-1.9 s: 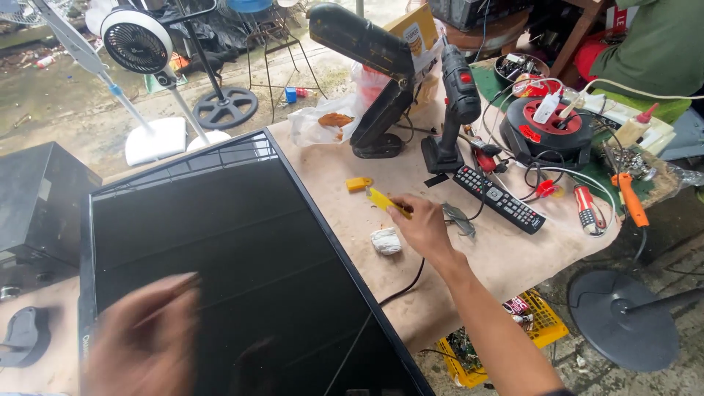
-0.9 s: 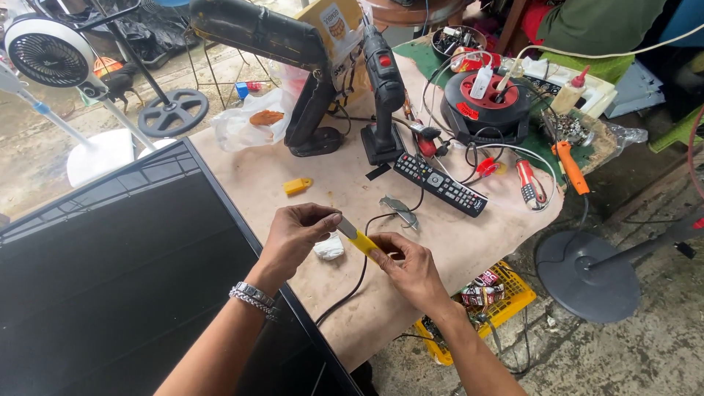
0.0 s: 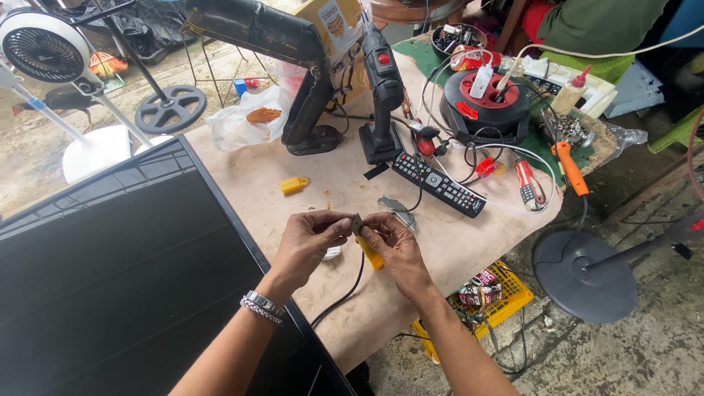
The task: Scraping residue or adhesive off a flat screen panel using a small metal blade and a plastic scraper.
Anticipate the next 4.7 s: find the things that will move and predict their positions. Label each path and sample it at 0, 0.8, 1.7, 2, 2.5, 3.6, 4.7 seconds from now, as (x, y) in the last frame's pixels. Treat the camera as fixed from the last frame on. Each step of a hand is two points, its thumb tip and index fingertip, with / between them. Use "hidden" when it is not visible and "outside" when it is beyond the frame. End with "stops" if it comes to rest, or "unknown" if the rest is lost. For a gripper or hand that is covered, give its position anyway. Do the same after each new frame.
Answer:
metal cutter blade: (356, 224) (324, 196) outside (133, 268) (122, 342) (151, 266) outside
left hand: (356, 220)/(354, 215) (308, 173)/(308, 173) outside/(24, 364) outside outside outside outside
right hand: (364, 228)/(363, 221) (361, 226)/(361, 218) outside (142, 273)/(131, 255) (138, 338)/(146, 339) (173, 268)/(153, 261) (95, 395)/(77, 383)

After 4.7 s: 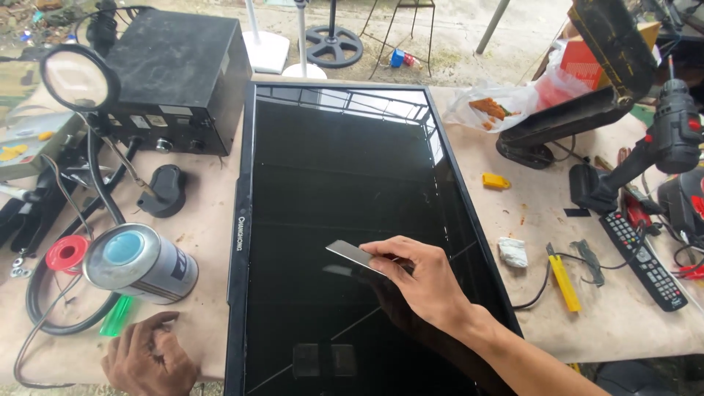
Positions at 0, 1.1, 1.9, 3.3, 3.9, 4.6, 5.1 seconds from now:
metal cutter blade: (354, 255) (333, 181) (311, 162) (319, 252) (309, 292) (317, 311) (331, 313)
right hand: (372, 265)/(361, 247) (353, 181)/(342, 173) (327, 155)/(308, 150) (337, 256)/(318, 260) (348, 290)/(312, 297) (350, 317)/(322, 310) (356, 323)/(340, 314)

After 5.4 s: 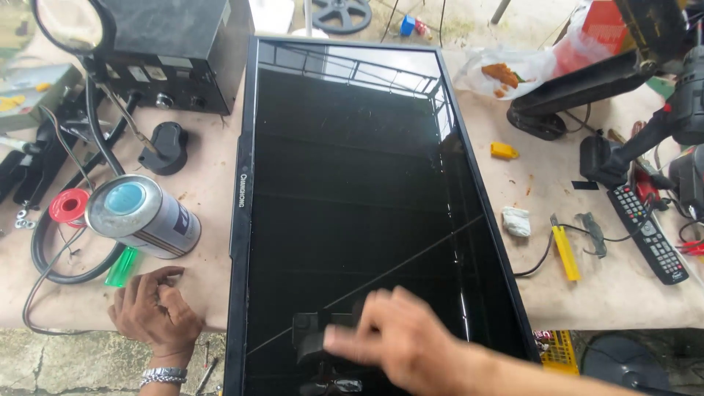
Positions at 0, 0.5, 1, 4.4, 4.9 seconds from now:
metal cutter blade: (317, 344) (423, 166) (364, 265) (371, 79) (315, 185)
right hand: (363, 338)/(326, 340) (448, 182)/(432, 163) (391, 277)/(371, 264) (388, 84)/(375, 78) (363, 139)/(360, 142)

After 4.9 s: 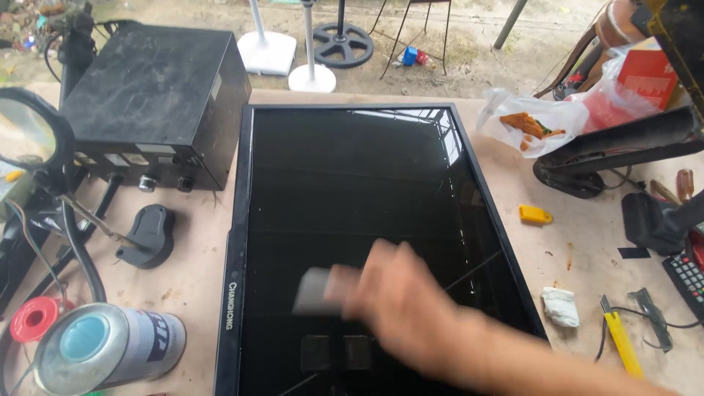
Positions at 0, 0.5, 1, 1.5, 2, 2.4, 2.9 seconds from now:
metal cutter blade: (317, 291) (334, 267) (346, 265) outside outside outside outside
right hand: (372, 232)/(368, 235) (362, 276)/(341, 267) (378, 270)/(350, 258) outside outside outside outside

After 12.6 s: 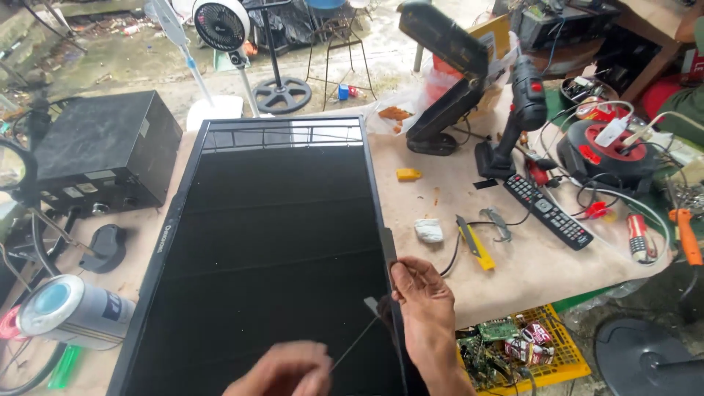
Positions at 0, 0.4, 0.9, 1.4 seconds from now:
metal cutter blade: (389, 253) (432, 260) (435, 263) (441, 271)
left hand: (329, 373)/(333, 356) (444, 284)/(425, 259) (448, 280)/(429, 257) (450, 275)/(432, 255)
right hand: (394, 272)/(399, 260) (437, 279)/(443, 275) (442, 282)/(446, 276) (448, 290)/(452, 284)

